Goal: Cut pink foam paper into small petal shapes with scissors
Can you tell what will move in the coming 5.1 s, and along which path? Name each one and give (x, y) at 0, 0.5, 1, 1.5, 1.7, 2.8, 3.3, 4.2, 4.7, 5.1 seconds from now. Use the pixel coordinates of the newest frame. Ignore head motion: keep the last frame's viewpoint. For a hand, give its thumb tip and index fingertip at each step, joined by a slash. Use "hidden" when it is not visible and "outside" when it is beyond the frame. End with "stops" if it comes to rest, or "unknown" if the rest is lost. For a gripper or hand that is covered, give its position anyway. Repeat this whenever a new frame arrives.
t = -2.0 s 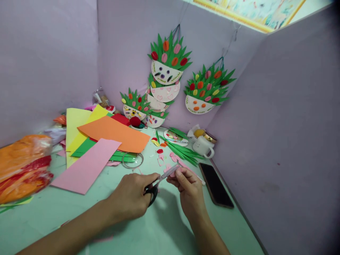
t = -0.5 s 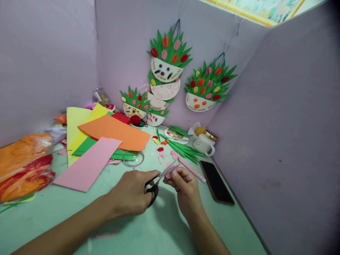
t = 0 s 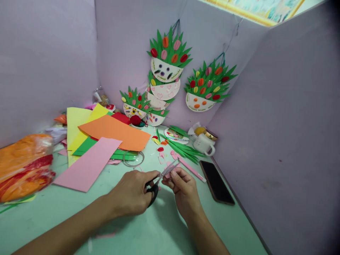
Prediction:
left hand: (152, 190)/(158, 190) (151, 189)/(160, 186) (150, 190)/(158, 187) (151, 189)/(157, 189) (150, 189)/(156, 189) (151, 188)/(155, 190) (146, 188)/(157, 187) (145, 187)/(158, 186) (145, 187)/(160, 182) (145, 187)/(161, 181)

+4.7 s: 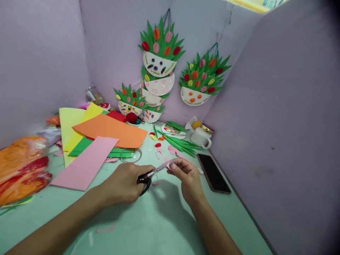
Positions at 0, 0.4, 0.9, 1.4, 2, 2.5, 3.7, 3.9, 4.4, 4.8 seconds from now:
black-handled scissors: (154, 171) (154, 171) (154, 171) (155, 172) (154, 170) (155, 171) (152, 171) (152, 171) (151, 171) (141, 154)
left hand: (143, 182)/(157, 177) (142, 182)/(158, 176) (142, 181)/(156, 176) (143, 182)/(158, 173) (143, 181)/(154, 180) (145, 183)/(154, 183) (140, 180)/(154, 174) (140, 179)/(154, 174) (140, 180)/(151, 180) (145, 166)/(145, 159)

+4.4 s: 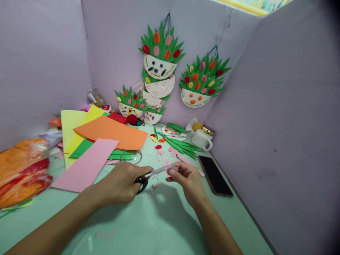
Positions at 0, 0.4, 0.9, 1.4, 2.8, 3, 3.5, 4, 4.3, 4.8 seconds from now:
black-handled scissors: (152, 174) (142, 156) (159, 175) (159, 175) (158, 174) (158, 174) (158, 174) (157, 174) (157, 174) (150, 163)
left hand: (141, 182)/(151, 183) (145, 168)/(146, 161) (154, 188)/(161, 181) (153, 189)/(161, 173) (150, 189)/(160, 174) (150, 189)/(160, 171) (149, 188)/(161, 173) (149, 188)/(160, 175) (148, 187)/(159, 171) (151, 176)/(154, 169)
right hand: (167, 170)/(169, 170) (172, 163)/(173, 165) (173, 164)/(174, 165) (169, 168)/(169, 167) (170, 167)/(172, 167) (170, 167)/(172, 167) (170, 167)/(172, 169) (169, 167)/(171, 167) (169, 167)/(171, 166) (166, 168)/(168, 170)

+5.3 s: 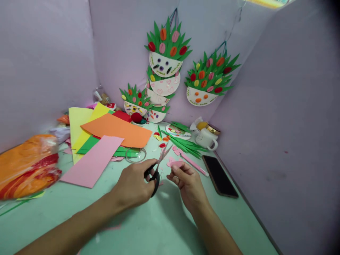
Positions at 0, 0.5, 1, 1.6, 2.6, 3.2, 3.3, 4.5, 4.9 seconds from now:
black-handled scissors: (158, 163) (163, 173) (163, 173) (163, 173) (164, 173) (163, 173) (164, 173) (157, 165) (164, 173)
small pink foam petal piece: (177, 164) (177, 165) (176, 164) (176, 165) (177, 165) (177, 165) (177, 165) (168, 171) (174, 167)
left hand: (156, 178)/(160, 169) (157, 187)/(165, 178) (155, 188)/(164, 178) (154, 188)/(165, 177) (154, 188)/(165, 179) (153, 187)/(163, 183) (152, 188)/(163, 183) (162, 181)/(163, 168) (160, 188)/(167, 181)
right hand: (173, 166)/(174, 167) (176, 165)/(178, 168) (175, 166)/(177, 168) (175, 167)/(177, 169) (177, 168)/(177, 167) (177, 168)/(177, 167) (177, 168)/(177, 167) (168, 170)/(168, 172) (175, 164)/(177, 167)

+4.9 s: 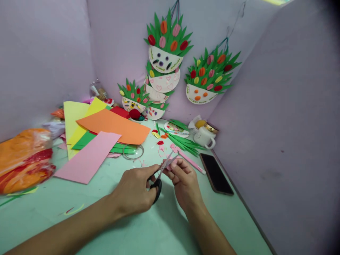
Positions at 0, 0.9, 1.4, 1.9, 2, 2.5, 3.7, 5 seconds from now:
black-handled scissors: (160, 171) (161, 171) (157, 167) (160, 169) (160, 169) (159, 169) (150, 156) (156, 175)
small pink foam petal piece: (171, 164) (171, 163) (172, 164) (171, 163) (171, 163) (171, 164) (175, 159) (167, 171)
left hand: (156, 185)/(163, 179) (153, 185)/(159, 183) (153, 179)/(156, 179) (152, 184)/(160, 179) (152, 183)/(159, 179) (151, 183)/(160, 179) (155, 171)/(150, 161) (148, 186)/(157, 171)
right hand: (172, 162)/(174, 165) (172, 163)/(174, 165) (173, 162)/(174, 166) (171, 164)/(172, 166) (171, 164)/(171, 166) (170, 165)/(171, 166) (173, 160)/(174, 162) (168, 165)/(167, 167)

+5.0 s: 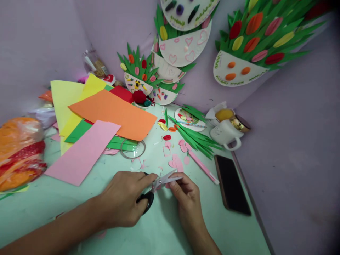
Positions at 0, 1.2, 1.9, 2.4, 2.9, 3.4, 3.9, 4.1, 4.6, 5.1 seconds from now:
black-handled scissors: (156, 184) (156, 184) (148, 171) (135, 155) (120, 136) (122, 138) (127, 141) (128, 141) (129, 143) (130, 144)
small pink foam petal piece: (170, 183) (168, 183) (189, 169) (196, 169) (186, 170) stops
thin pink foam trimmings: (151, 178) (151, 178) (151, 178) (151, 178) (151, 178) (151, 178) (151, 178) (143, 177) (134, 188) (134, 188)
left hand: (144, 198)/(157, 179) (143, 195)/(155, 184) (147, 183)/(148, 171) unknown
right hand: (170, 180)/(169, 181) (171, 179)/(169, 184) (190, 168)/(189, 165) (199, 166)/(197, 160) (143, 193)/(155, 168) (161, 160)/(165, 148) (165, 160)/(167, 150) (152, 177)/(148, 167) (169, 151)/(167, 144) (150, 145)/(155, 136)

